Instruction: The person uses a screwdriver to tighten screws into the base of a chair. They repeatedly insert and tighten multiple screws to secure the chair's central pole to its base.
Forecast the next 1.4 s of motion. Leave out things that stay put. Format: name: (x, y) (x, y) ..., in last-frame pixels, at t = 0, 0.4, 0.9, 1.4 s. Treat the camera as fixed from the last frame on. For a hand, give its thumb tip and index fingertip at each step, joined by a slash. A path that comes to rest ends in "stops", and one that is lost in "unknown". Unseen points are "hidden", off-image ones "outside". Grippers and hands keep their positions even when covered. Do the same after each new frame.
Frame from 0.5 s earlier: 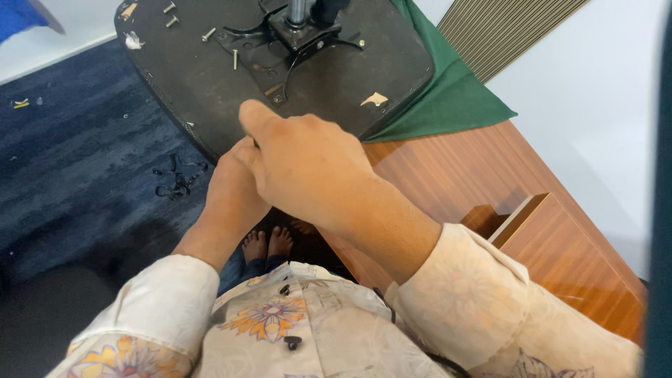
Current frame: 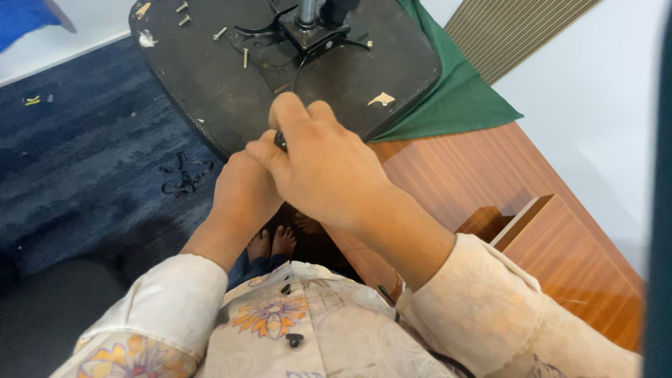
black-handled screwdriver: (280, 140) (291, 136) (288, 131) (285, 126)
right hand: (263, 152)/(281, 130) (282, 150)/(282, 120) (277, 145)/(282, 111) (258, 135)/(287, 121)

